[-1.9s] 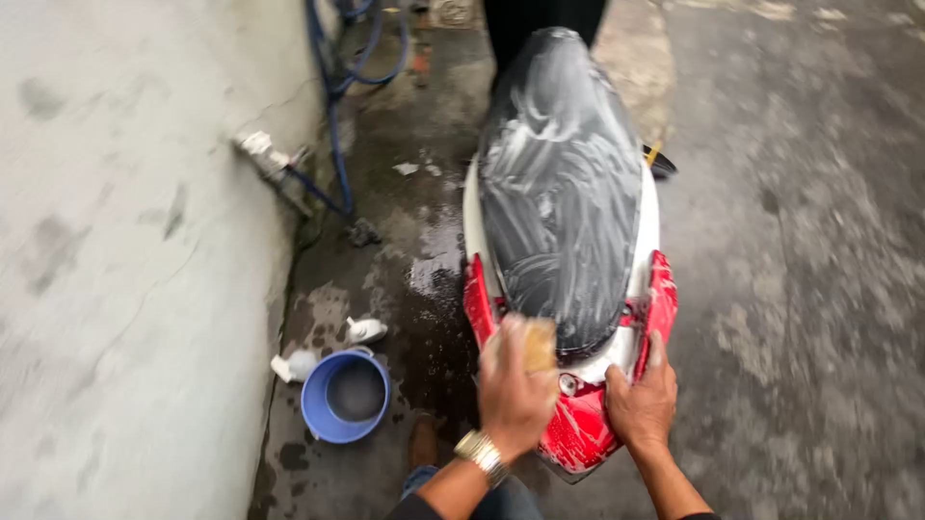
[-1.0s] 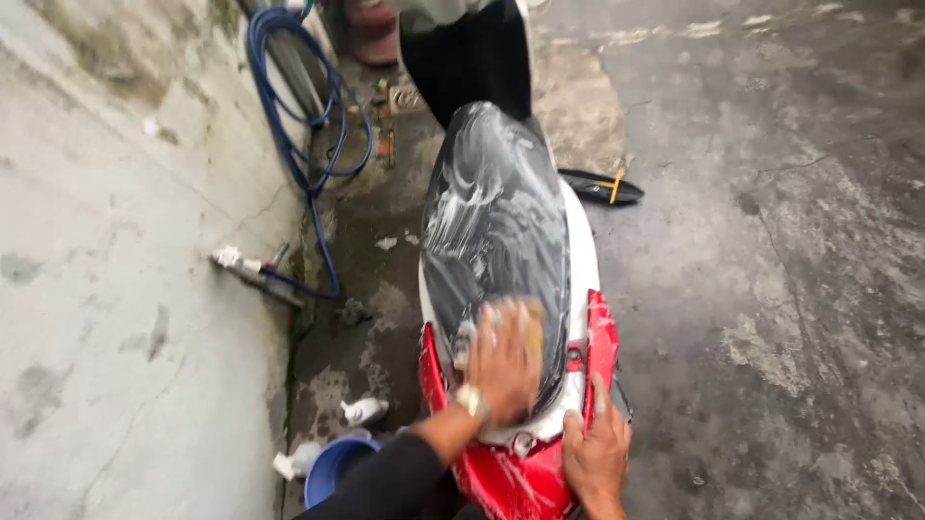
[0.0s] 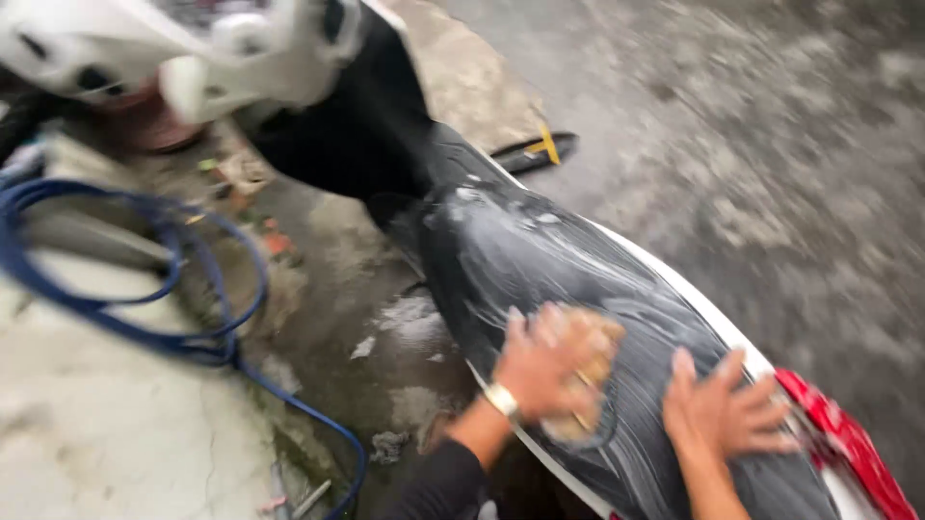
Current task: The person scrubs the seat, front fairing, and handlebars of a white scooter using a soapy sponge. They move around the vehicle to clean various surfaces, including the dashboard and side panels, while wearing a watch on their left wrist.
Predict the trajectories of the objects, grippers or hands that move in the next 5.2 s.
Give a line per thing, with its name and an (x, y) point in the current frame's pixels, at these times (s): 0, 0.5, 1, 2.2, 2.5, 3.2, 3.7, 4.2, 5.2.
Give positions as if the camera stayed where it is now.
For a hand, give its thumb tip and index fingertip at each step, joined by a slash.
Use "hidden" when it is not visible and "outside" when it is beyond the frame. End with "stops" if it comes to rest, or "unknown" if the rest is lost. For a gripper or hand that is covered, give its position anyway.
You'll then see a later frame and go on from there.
yellow soapy sponge cloth: (581, 370) (556, 274) (576, 239) (514, 186) (528, 202) (551, 199) (492, 201) (456, 173) (426, 186)
left hand: (594, 402)/(606, 342) (565, 277)/(563, 230) (599, 229)/(584, 220) (550, 163)/(546, 179) (526, 190)/(536, 198) (561, 193)/(583, 197) (496, 201)/(516, 174) (468, 165)/(461, 152) (423, 166)/(415, 167)
right hand: (682, 354)/(742, 353) (666, 344)/(729, 343) (647, 321)/(693, 311) (612, 231)/(625, 232) (615, 238)/(624, 235) (612, 233)/(650, 220) (609, 233)/(624, 236) (612, 232)/(622, 246) (617, 232)/(632, 259)

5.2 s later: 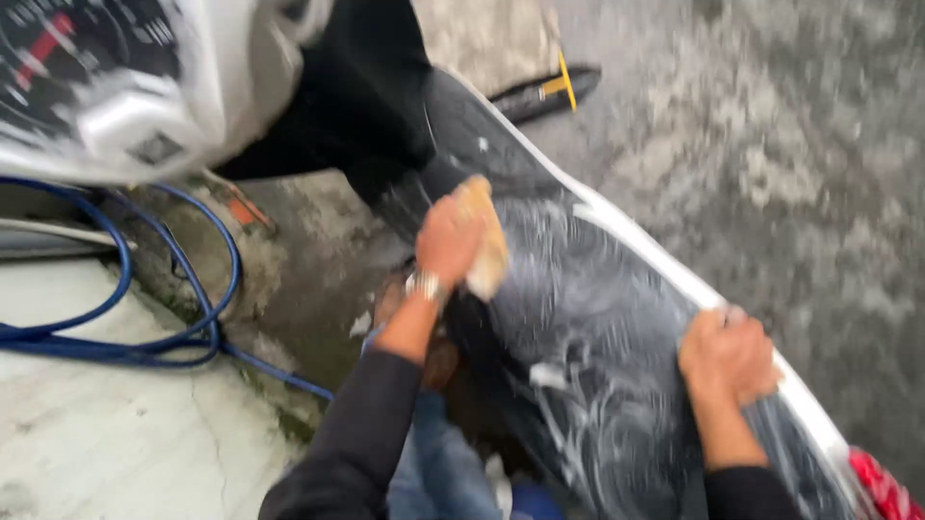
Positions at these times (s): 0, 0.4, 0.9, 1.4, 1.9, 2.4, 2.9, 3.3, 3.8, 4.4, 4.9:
yellow soapy sponge cloth: (481, 238) (463, 250) (602, 324) (639, 332) (654, 322) (801, 497) outside outside outside outside outside
left hand: (479, 217)/(464, 209) (457, 240)/(435, 222) (603, 365)/(635, 333) (647, 350)/(672, 293) (587, 268)/(630, 233) (600, 308)/(627, 270) (596, 305)/(610, 262) (592, 306)/(609, 266) (595, 309)/(613, 271) (596, 350)/(636, 310) (595, 363)/(637, 331)
right hand: (721, 311)/(730, 335) (725, 310)/(726, 324) (684, 317)/(711, 297) (692, 317)/(719, 300) (607, 319)/(662, 300) (767, 478)/(815, 478) outside (773, 503)/(833, 510) outside (700, 493)/(755, 506) outside

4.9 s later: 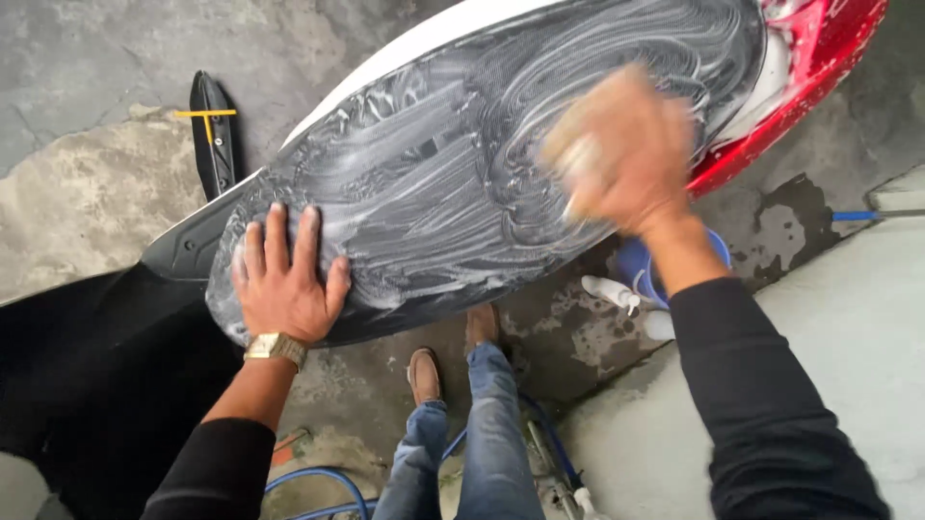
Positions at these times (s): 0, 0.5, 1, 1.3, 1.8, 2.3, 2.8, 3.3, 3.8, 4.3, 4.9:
yellow soapy sponge cloth: (600, 142) (581, 136) (587, 123) (612, 116) (627, 81) (752, 19) outside outside (662, 40) (481, 209) (330, 339)
left hand: (344, 259)/(314, 211) (338, 258)/(309, 210) (333, 254)/(304, 207) (337, 254)/(306, 209) (336, 254)/(307, 210) (538, 128)/(458, 116) (541, 132)/(472, 103) (546, 120)/(479, 96) (535, 143)/(484, 115) (378, 264)/(294, 281) (338, 358)/(312, 345)
right hand: (568, 154)/(598, 104) (555, 130)/(617, 104) (526, 148)/(561, 102) (638, 80)/(633, 84) (601, 85)/(667, 31) (749, 39)/(738, 11) outside (757, 14)/outside (641, 37)/outside (486, 239)/(431, 220) (370, 336)/(324, 312)

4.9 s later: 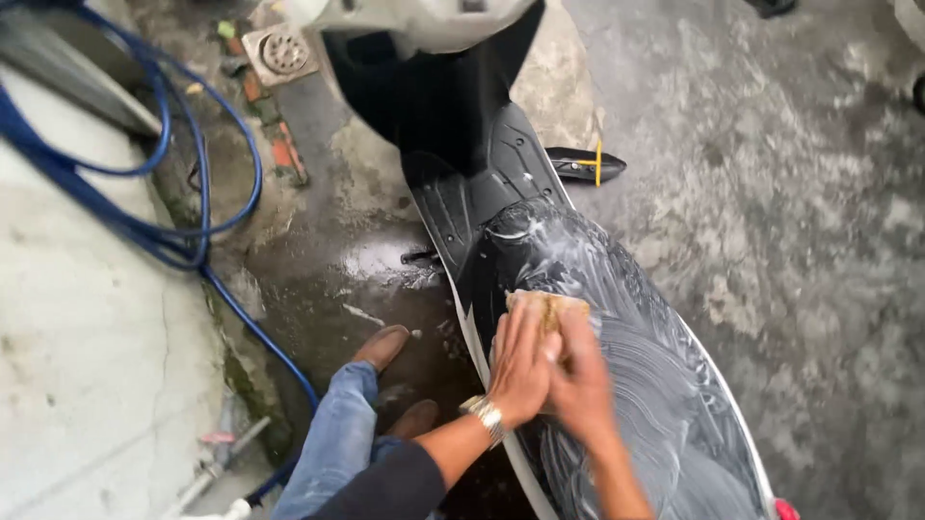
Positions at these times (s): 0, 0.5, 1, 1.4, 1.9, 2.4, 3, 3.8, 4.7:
yellow soapy sponge cloth: (546, 318) (505, 276) (517, 353) (527, 348) (523, 323) (565, 197) outside outside outside
left hand: (551, 335)/(536, 298) (524, 279)/(513, 248) (533, 363)/(504, 326) (551, 350)/(517, 312) (532, 310)/(538, 287) (560, 225)/(515, 134) outside outside outside
right hand: (543, 350)/(560, 311) (612, 337)/(644, 315) (615, 332)/(647, 312) (614, 328)/(647, 309) unknown

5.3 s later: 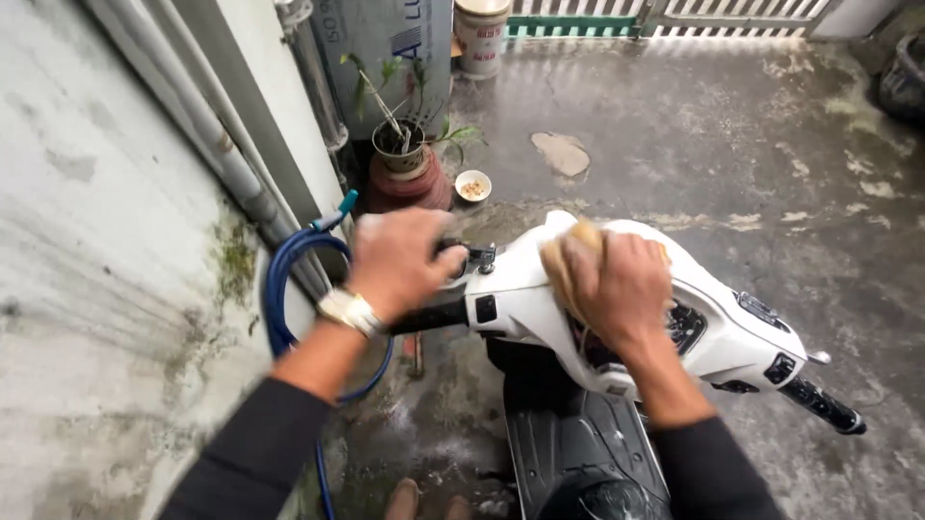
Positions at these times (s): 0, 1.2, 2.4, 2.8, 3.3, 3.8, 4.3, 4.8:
yellow soapy sponge cloth: (581, 266) (645, 277) (654, 296) (672, 312) (697, 345) (657, 333) (749, 351) (825, 400)
left hand: (464, 252)/(447, 229) (506, 264)/(481, 229) (601, 283)/(586, 236) (603, 288)/(580, 233) (606, 285)/(579, 229) (605, 286)/(574, 233) stops
right hand: (561, 247)/(601, 251) (656, 239)/(710, 236) (643, 272)/(678, 256) (693, 289)/(729, 274) (694, 342)/(729, 325) (648, 334)/(682, 316) (774, 343)/(800, 330) (869, 395)/(879, 395)

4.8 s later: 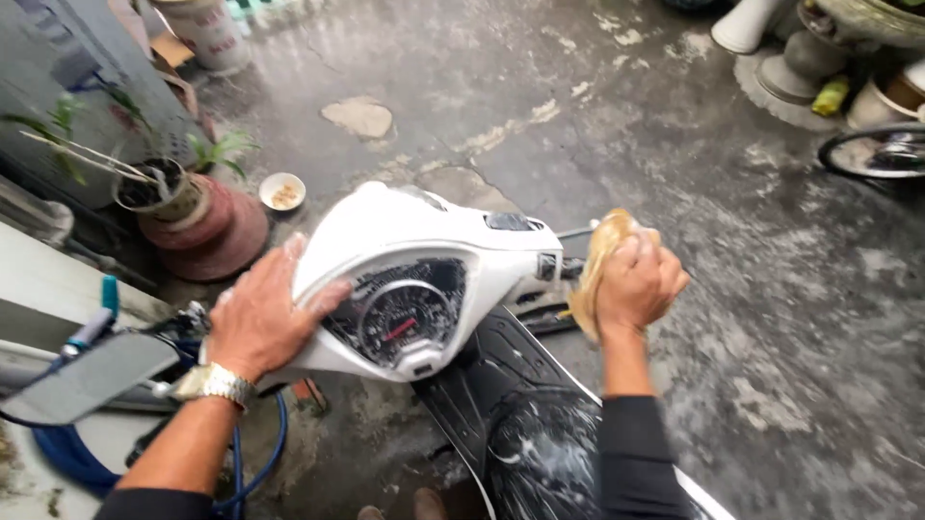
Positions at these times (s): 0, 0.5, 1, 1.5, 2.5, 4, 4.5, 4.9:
yellow soapy sponge cloth: (604, 267) (631, 287) (450, 265) (325, 326) (203, 369) (252, 350) (348, 227) (358, 235)
left hand: (348, 287)/(304, 239) (344, 284)/(302, 238) (340, 284)/(299, 240) (277, 349)/(254, 307) (204, 395)/(193, 354) (245, 340)/(249, 328) (310, 213)/(316, 199) (357, 201)/(361, 191)
right hand: (629, 247)/(635, 243) (654, 239)/(658, 262) (448, 252)/(469, 218) (310, 319)/(302, 277) (196, 445)/(206, 375) (434, 212)/(439, 197) stops

